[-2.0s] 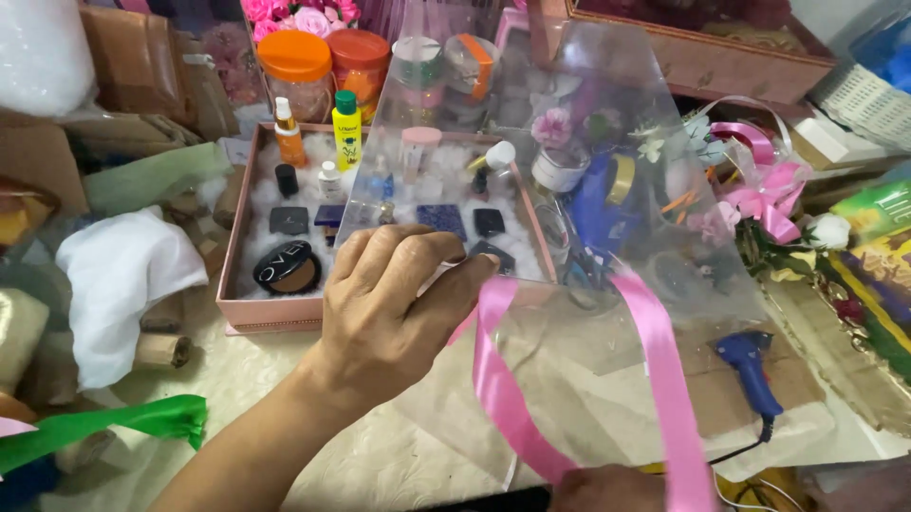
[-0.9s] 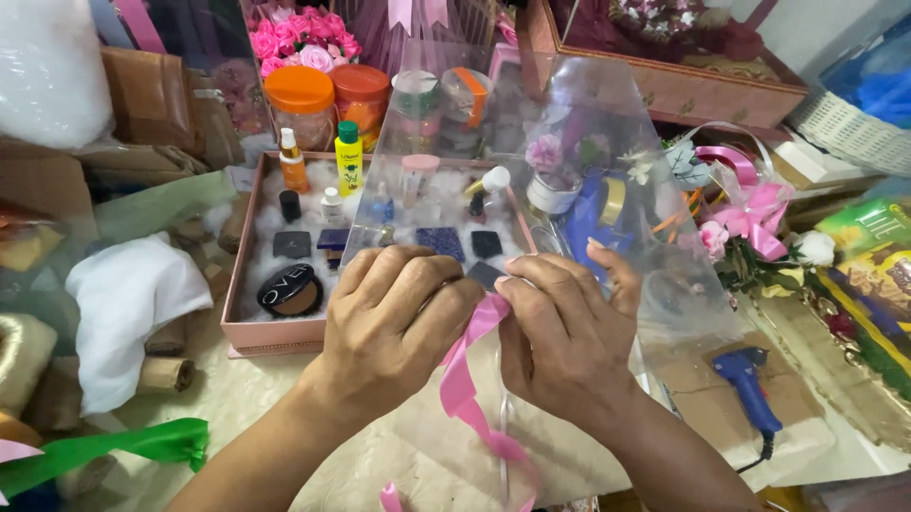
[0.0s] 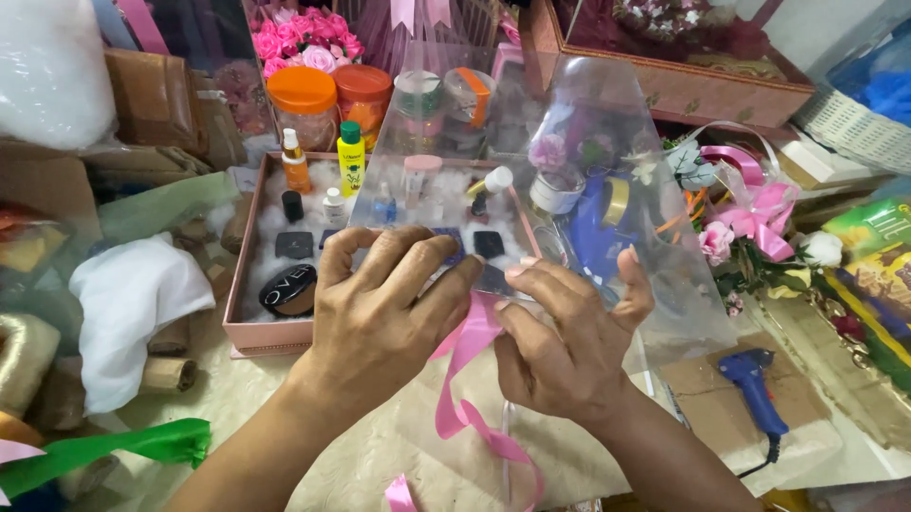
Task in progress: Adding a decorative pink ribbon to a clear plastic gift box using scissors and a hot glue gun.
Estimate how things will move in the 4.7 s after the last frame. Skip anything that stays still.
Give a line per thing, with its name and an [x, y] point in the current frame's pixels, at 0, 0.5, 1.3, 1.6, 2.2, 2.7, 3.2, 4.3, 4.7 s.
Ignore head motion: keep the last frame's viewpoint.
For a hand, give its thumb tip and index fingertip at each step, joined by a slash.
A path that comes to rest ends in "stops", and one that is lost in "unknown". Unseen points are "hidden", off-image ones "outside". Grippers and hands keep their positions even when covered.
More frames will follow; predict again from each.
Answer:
clear plastic box cover: [527, 267] [525, 267] [553, 253] [540, 256] [532, 265] [532, 274] [523, 271] stops
long pink satin ribbon: [458, 412] [461, 409] [500, 420] [471, 427] [453, 435] [446, 440] [436, 440] stops
blue hot glue gun: [752, 384] [752, 384] [747, 376] [746, 374] [900, 386] [625, 430] [560, 417] [526, 409] [536, 410]
left hand: [462, 258]/[472, 265] [464, 265]/[477, 274] [472, 280]/[479, 272] [464, 276]/[467, 261] [466, 270]/[453, 251] [460, 269]/[457, 257] [459, 270]/[452, 258] stops
right hand: [521, 316]/[504, 312] [517, 329]/[497, 323] [756, 421]/[770, 399] [754, 407]/[768, 395] [883, 430]/[856, 406] [639, 462]/[627, 399] [590, 406]/[585, 391] [561, 414]/[577, 387] [591, 400]/[586, 391]

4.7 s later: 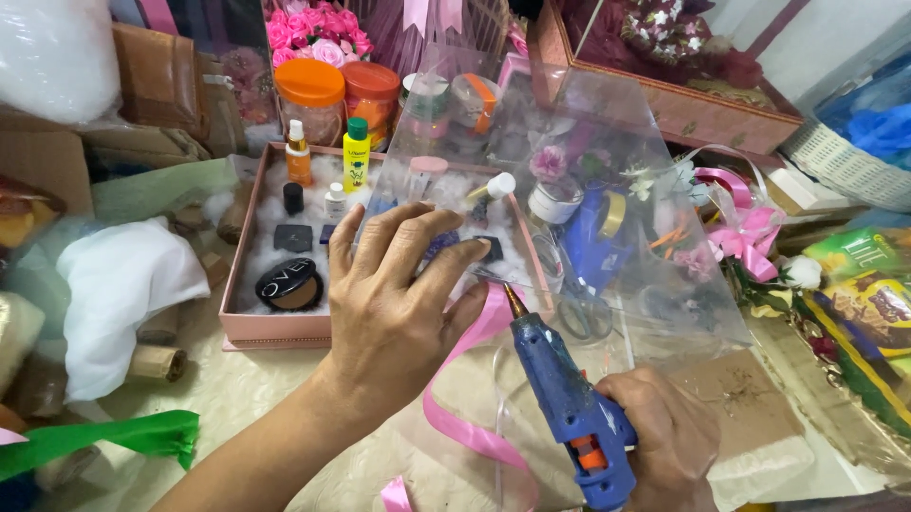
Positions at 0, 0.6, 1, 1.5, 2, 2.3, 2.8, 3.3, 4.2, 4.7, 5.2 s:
clear plastic box cover: [549, 267] [550, 269] [554, 269] [566, 250] [563, 250] [562, 258] [537, 248] [551, 253] [547, 267] [550, 265] [554, 265]
long pink satin ribbon: [458, 428] [461, 429] [466, 427] [496, 418] [497, 420] [477, 426] [466, 418] [454, 414] [592, 406] [625, 148] [605, 155]
blue hot glue gun: [569, 401] [583, 404] [589, 405] [862, 446] [730, 376] [724, 370] [732, 378] [749, 394] stops
left hand: [489, 269]/[478, 249] [486, 265]/[478, 247] [487, 264]/[478, 248] [490, 263]/[483, 247] [498, 269]/[487, 248] [490, 262]/[482, 250] [473, 240]/[451, 212] [483, 245]/[470, 230] [504, 252]/[472, 233] [513, 264]/[472, 241] [514, 266]/[475, 240]
right hand: [608, 397]/[602, 389] [626, 391]/[613, 399] [634, 397]/[616, 401] [804, 434]/[851, 437] [730, 399]/[770, 383] [741, 376]/[756, 364] [691, 350]/[690, 335] [467, 420]/[459, 357] [603, 502]/[577, 504] [646, 133]/[612, 168] [620, 91]/[580, 108]

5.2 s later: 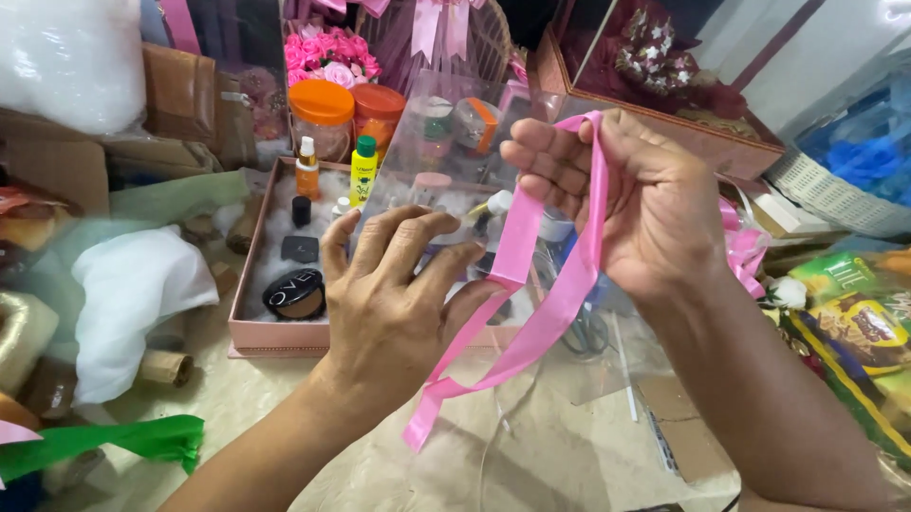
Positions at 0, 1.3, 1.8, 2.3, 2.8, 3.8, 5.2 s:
clear plastic box cover: [548, 277] [562, 271] [550, 252] [533, 249] [510, 242] [555, 273] [567, 321]
long pink satin ribbon: [595, 178] [479, 139] [603, 126] [587, 201] [566, 200] [579, 289] [508, 324]
left hand: [511, 278]/[475, 253] [475, 271]/[470, 259] [489, 282]/[470, 260] [474, 267]/[446, 179] [454, 247]/[397, 151] [353, 196]/[263, 11] [387, 204]/[393, 121]
right hand: [608, 121]/[572, 135] [554, 84]/[497, 99] [675, 6]/[644, 38] [640, 115]/[635, 116] [613, 118]/[603, 125] [864, 266]/[874, 231] [516, 338]/[549, 332]

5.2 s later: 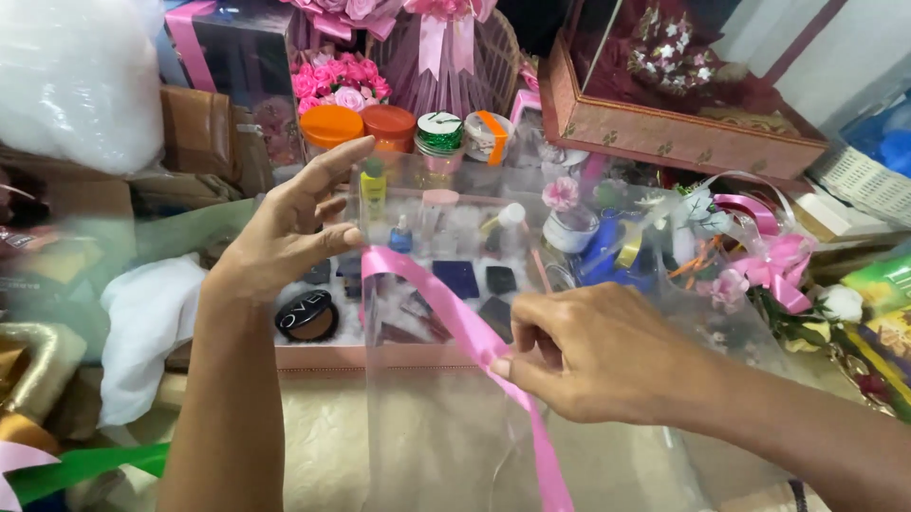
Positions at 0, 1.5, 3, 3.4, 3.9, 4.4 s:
clear plastic box cover: [555, 348] [574, 347] [540, 341] [567, 348] [582, 333] [587, 330]
long pink satin ribbon: [491, 353] [605, 254] [543, 269] [550, 266] [562, 265] [567, 266]
left hand: [362, 233]/[371, 148] [384, 264]/[396, 161] [372, 264]/[384, 161] [394, 260]/[405, 165] [421, 295]/[423, 266] [427, 287]/[425, 275]
right hand: [501, 367]/[539, 360] [775, 244]/[743, 248] [727, 271]/[712, 261] [700, 259]/[678, 267] [698, 260]/[670, 257] [708, 243]/[678, 265]

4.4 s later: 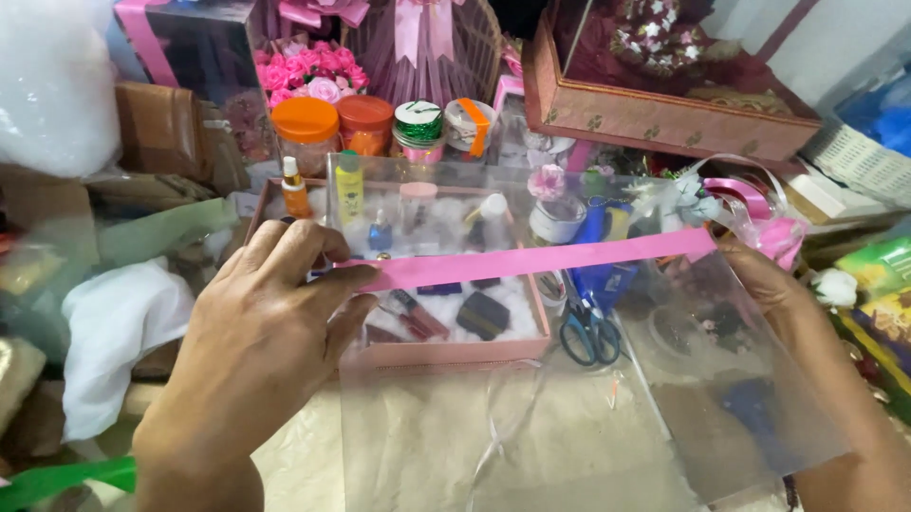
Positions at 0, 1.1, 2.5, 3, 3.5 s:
clear plastic box cover: [562, 327] [558, 335] [556, 357] [564, 369] [556, 370]
long pink satin ribbon: [541, 260] [564, 250] [537, 255] [527, 251] [500, 243]
blue hot glue gun: [747, 405] [744, 399] hidden [619, 296] [507, 287]
left hand: [376, 293]/[375, 280] [336, 281]/[348, 285] [334, 244]/[323, 268] [358, 238]/[370, 261] [367, 236]/[372, 253]
right hand: [693, 231]/[663, 254] [724, 405]/[732, 403] unknown

